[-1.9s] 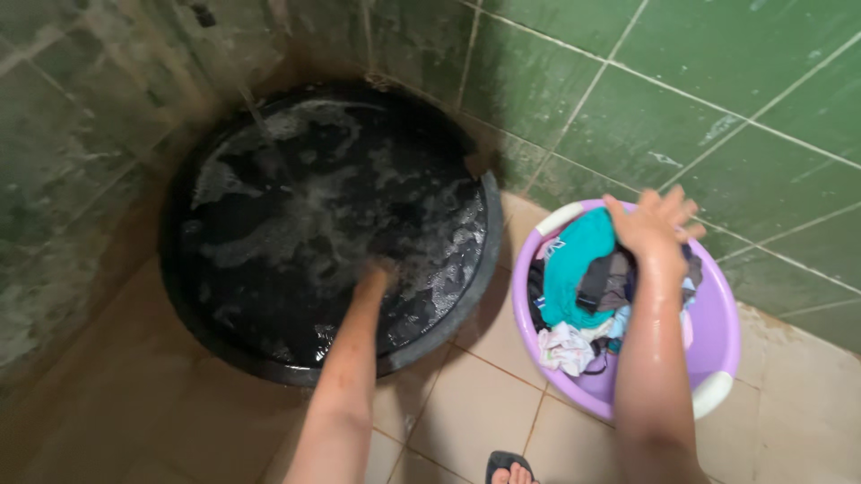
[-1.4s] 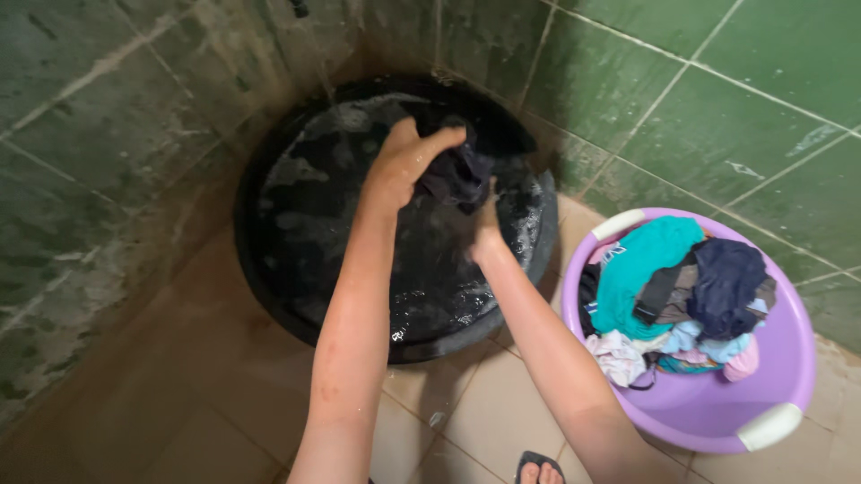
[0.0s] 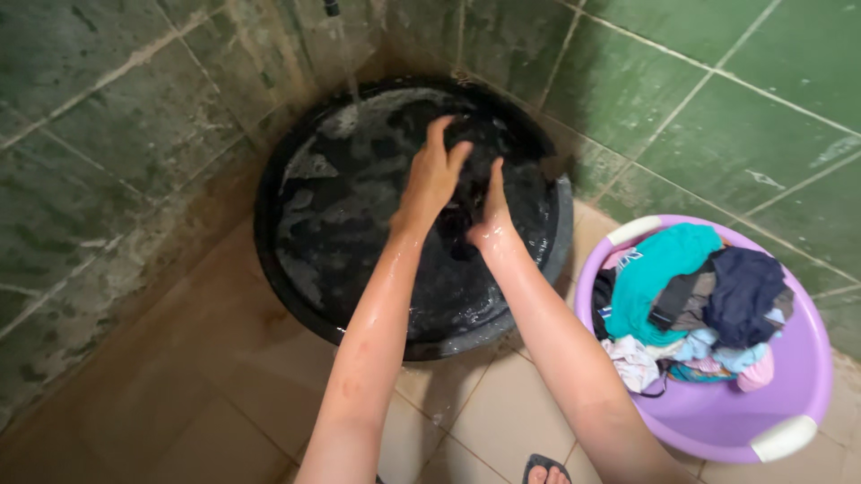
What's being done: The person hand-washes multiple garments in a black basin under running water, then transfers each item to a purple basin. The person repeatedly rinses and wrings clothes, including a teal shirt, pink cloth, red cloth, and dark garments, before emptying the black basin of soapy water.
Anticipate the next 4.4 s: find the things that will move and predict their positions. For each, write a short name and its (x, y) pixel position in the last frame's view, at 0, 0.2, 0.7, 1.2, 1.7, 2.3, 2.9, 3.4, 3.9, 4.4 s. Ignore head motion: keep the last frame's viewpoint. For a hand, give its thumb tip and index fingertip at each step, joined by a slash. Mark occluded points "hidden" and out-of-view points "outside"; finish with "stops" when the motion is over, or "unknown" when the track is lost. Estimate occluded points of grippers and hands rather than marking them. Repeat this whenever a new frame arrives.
small dark navy garment: (468, 191) (473, 191) (507, 196) (626, 303) (622, 360) (633, 362) stops
gray garment: hidden hidden hidden hidden hidden (483, 201) (444, 268) (483, 190) (469, 218) (417, 263)
left hand: (467, 153)/(450, 127) (440, 154)/(429, 149) (477, 170)/(491, 185) (529, 210)/(515, 218) (501, 246)/(484, 224) (475, 186)/(486, 165) (417, 234)/(402, 233) (433, 199)/(454, 198) (428, 223)/(416, 209) (401, 232)/(376, 224)
right hand: (497, 166)/(456, 167) (512, 135)/(477, 137) (506, 169)/(500, 200) (610, 249)/(616, 274) (598, 344)/(589, 327) (518, 179)/(495, 181) (474, 258)/(475, 240) (470, 146)/(467, 135) (507, 190)/(522, 179) (421, 244)/(437, 226)

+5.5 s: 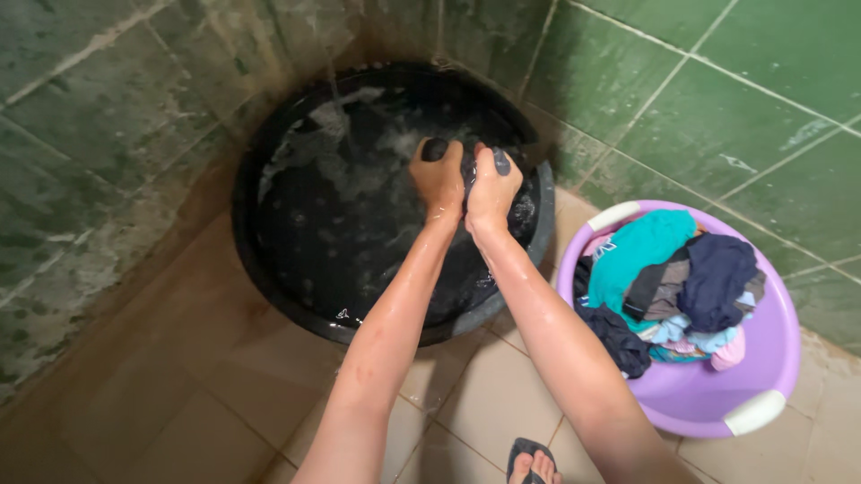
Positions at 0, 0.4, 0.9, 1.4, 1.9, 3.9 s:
gray garment: (465, 164) (617, 203) (678, 242) stops
left hand: (453, 144)/(450, 146) (598, 195)/(593, 186) (463, 205)/(454, 196) (277, 240)/(282, 226) (266, 247)/(278, 237) (412, 218)/(410, 219)
right hand: (479, 148)/(474, 158) (624, 159)/(648, 172) (636, 185)/(689, 159) (420, 161)/(438, 139) (318, 237)/(322, 217) unknown

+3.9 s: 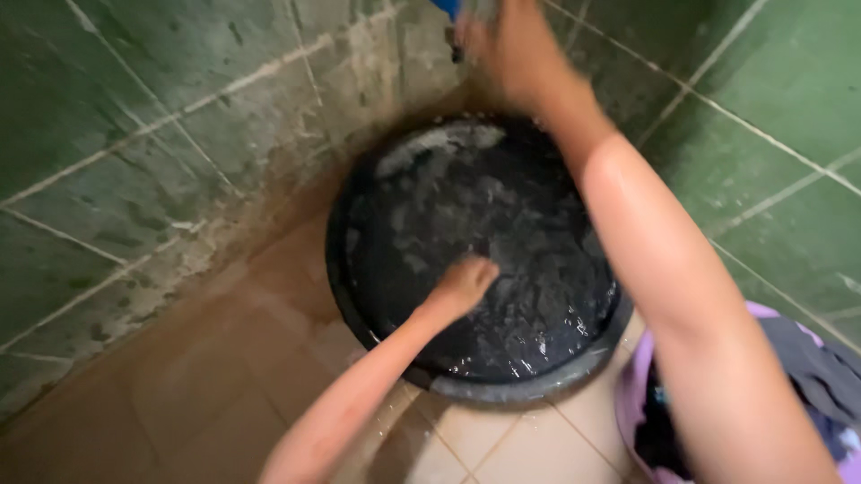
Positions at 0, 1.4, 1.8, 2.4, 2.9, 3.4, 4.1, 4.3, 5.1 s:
black plastic basin: (479, 258) (485, 335) (486, 356) (486, 348) (486, 349) (489, 346) (484, 269) (489, 235) (479, 269)
left hand: (494, 270)/(488, 269) (411, 468)/(443, 442) outside/(446, 458) (408, 431)/(450, 406) (407, 420)/(449, 400) (412, 393)/(451, 375) (455, 227)/(455, 185) (475, 172)/(450, 155) (525, 86)/(440, 102)

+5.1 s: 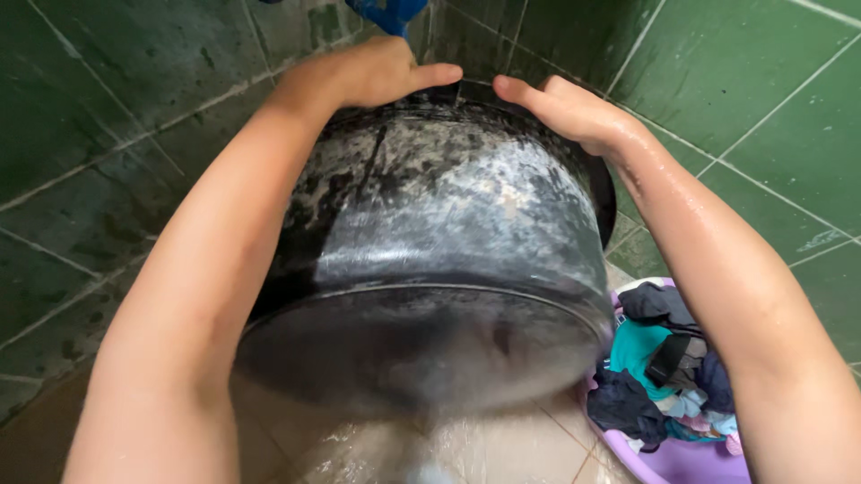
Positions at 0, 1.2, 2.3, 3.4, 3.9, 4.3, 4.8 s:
black plastic basin: (430, 249) (431, 236) (426, 223) (416, 244) (473, 287) (477, 279) (477, 277)
left hand: (452, 77)/(381, 96) (454, 364)/(427, 330) (421, 298)/(417, 300) (416, 176)/(422, 172) (343, 241)/(318, 212) (342, 250)/(321, 218) (346, 250)/(323, 218)
right hand: (502, 83)/(518, 114) (472, 226)/(478, 221) (443, 86)/(428, 110) (477, 288)/(480, 290) (501, 287)/(506, 283) (403, 247)/(405, 224) (460, 282)/(477, 257)

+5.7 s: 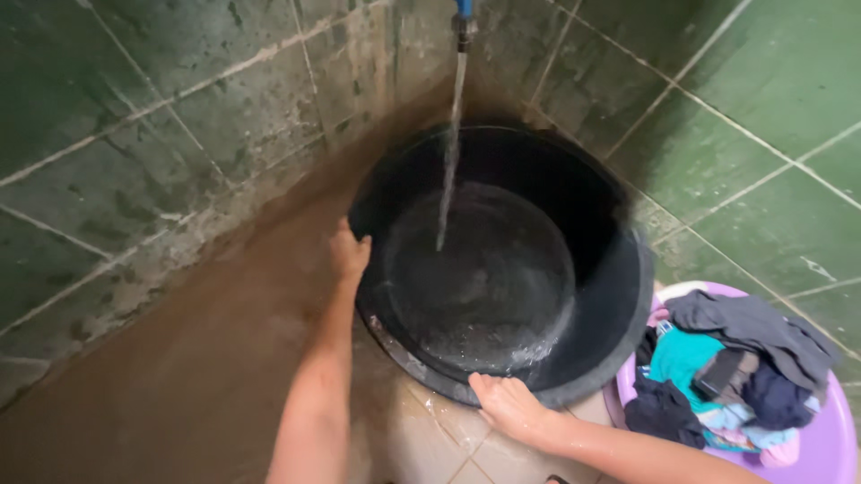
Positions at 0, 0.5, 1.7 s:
black plastic basin: (498, 266) (486, 265) (498, 198)
left hand: (367, 238)/(345, 219) (321, 170)/(298, 158) (488, 3)/outside
right hand: (484, 414)/(480, 389) (552, 341)/(558, 310) (709, 97)/(715, 139)

